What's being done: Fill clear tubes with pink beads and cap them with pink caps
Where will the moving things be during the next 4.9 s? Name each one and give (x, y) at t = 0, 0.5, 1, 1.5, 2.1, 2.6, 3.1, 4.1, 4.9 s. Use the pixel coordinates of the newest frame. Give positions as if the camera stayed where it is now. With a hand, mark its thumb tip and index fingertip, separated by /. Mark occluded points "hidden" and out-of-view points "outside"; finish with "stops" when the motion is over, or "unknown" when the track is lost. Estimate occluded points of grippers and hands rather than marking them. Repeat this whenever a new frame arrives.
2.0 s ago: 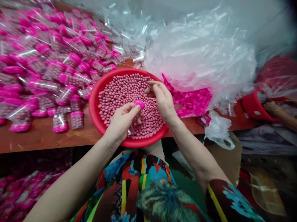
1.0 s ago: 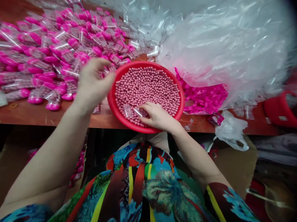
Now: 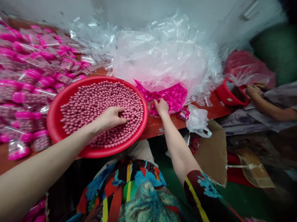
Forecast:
clear plastic tube: (122, 115) (102, 120) (98, 132) (96, 128) (90, 132) (100, 134) (98, 126) hidden hidden
pink cap: hidden (149, 96) (109, 118) (105, 115) (103, 121) (104, 119) (106, 117) hidden hidden
left hand: (128, 121)/(126, 119) (106, 115)/(113, 111) (105, 122)/(109, 123) (106, 120)/(110, 118) (108, 124)/(110, 126) (119, 131)/(117, 136) (106, 119)/(110, 121) (53, 118)/(62, 114) (116, 125)/(119, 127)
right hand: (156, 100)/(156, 100) (149, 93)/(149, 93) (114, 120)/(107, 118) (112, 116)/(106, 113) (107, 119)/(102, 119) (91, 103)/(85, 107) (100, 124)/(104, 108) (85, 143)/(84, 136) (167, 103)/(164, 100)

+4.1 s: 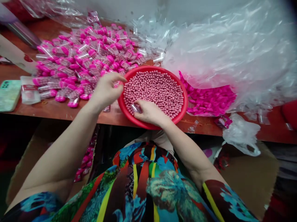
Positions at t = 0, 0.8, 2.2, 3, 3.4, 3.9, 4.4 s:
clear plastic tube: (136, 109) hidden (152, 102) (151, 102) (156, 107) (153, 105) hidden
pink cap: hidden hidden (157, 96) (154, 98) (162, 106) (158, 105) hidden
left hand: (126, 86)/(130, 85) (155, 108)/(157, 110) (154, 96)/(157, 97) (158, 99)/(157, 103) (163, 107)/(159, 113) (165, 106)/(158, 112) (107, 66)/(96, 54)
right hand: (135, 112)/(135, 107) (208, 101)/(204, 98) (161, 100)/(154, 92) (159, 100)/(154, 101) (174, 79)/(152, 76) (159, 83)/(147, 81) (167, 88)/(165, 89)

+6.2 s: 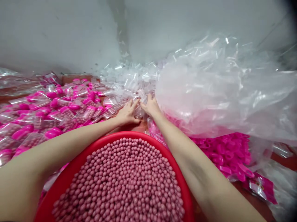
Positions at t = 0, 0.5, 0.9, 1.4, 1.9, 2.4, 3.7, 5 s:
bunch of empty clear tubes: (140, 107) (141, 97) outside outside hidden hidden hidden hidden
clear plastic tube: hidden hidden hidden outside outside outside (129, 165) outside
left hand: (139, 121)/(139, 100) (141, 111)/(142, 93) (113, 217)/(133, 175) outside outside unknown

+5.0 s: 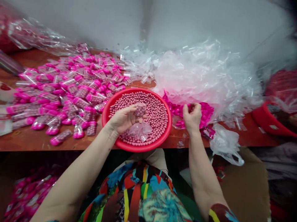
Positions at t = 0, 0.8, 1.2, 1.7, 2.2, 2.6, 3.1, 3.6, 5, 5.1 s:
clear plastic tube: (140, 110) (136, 117) (136, 117) (129, 108) (132, 110) (133, 111) (135, 114) (142, 119) hidden hidden
pink cap: (190, 108) (140, 109) (142, 110) (143, 110) (143, 101) (135, 104) (136, 108) (147, 117) hidden hidden
left hand: (139, 108)/(145, 105) (142, 112)/(140, 117) (140, 111)/(139, 113) (125, 103)/(130, 104) (134, 107)/(134, 106) (136, 108)/(135, 107) (138, 109)/(137, 112) (146, 118)/(144, 121) (127, 114)/(129, 114) (129, 112)/(132, 111)
right hand: (183, 106)/(187, 105) (141, 120)/(142, 118) (143, 114)/(147, 113) (147, 108)/(148, 110) (144, 102)/(142, 100) (138, 105)/(134, 104) (138, 113)/(137, 107) (152, 103)/(138, 106) (130, 113)/(131, 114) (133, 109)/(133, 108)

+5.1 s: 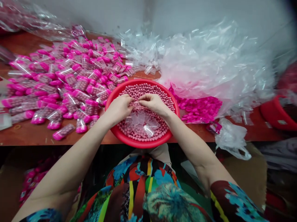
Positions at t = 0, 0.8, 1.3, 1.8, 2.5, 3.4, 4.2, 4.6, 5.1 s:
clear plastic tube: (134, 104) (148, 105) (151, 103) (148, 104) (145, 107) (146, 111) (147, 113) (147, 115) (144, 109)
pink cap: hidden hidden hidden (164, 94) (148, 100) (151, 107) (152, 110) (152, 113) (148, 103)
pink cap: hidden hidden hidden (180, 98) (163, 105) hidden hidden hidden (159, 99)
left hand: (133, 106)/(136, 104) (147, 110)/(148, 110) (154, 105)/(153, 99) (149, 106)/(151, 99) (148, 104)/(151, 103) (152, 108)/(151, 110) (151, 111)/(153, 112) (152, 112)/(154, 115) (148, 102)/(148, 104)
right hand: (138, 102)/(137, 101) (186, 105)/(182, 102) (182, 103)/(184, 103) (166, 94)/(169, 91) (152, 101)/(152, 100) (156, 90)/(138, 96) (153, 97)/(137, 101) (153, 100)/(138, 104) (153, 98)/(149, 96)

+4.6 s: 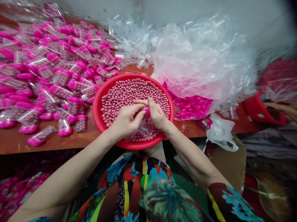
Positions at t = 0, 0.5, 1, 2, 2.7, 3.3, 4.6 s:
clear plastic tube: (142, 114) (138, 108) (139, 105) (137, 108) (139, 107) (139, 106) (137, 106)
pink cap: (147, 112) (142, 101) (142, 99) (140, 101) (139, 99) (142, 102) (141, 101)
pink cap: hidden (155, 97) hidden hidden (143, 98) hidden hidden
left hand: (148, 112)/(149, 114) (143, 101)/(143, 102) (141, 102)/(142, 98) (138, 104)/(139, 103) (142, 102)/(143, 103) (143, 103)/(144, 99) (145, 110)/(139, 100)
right hand: (148, 98)/(131, 103) (148, 95)/(143, 93) (144, 106)/(141, 92) (129, 111)/(136, 96) (140, 103)/(139, 98) (146, 100)/(143, 98) (133, 113)/(139, 100)

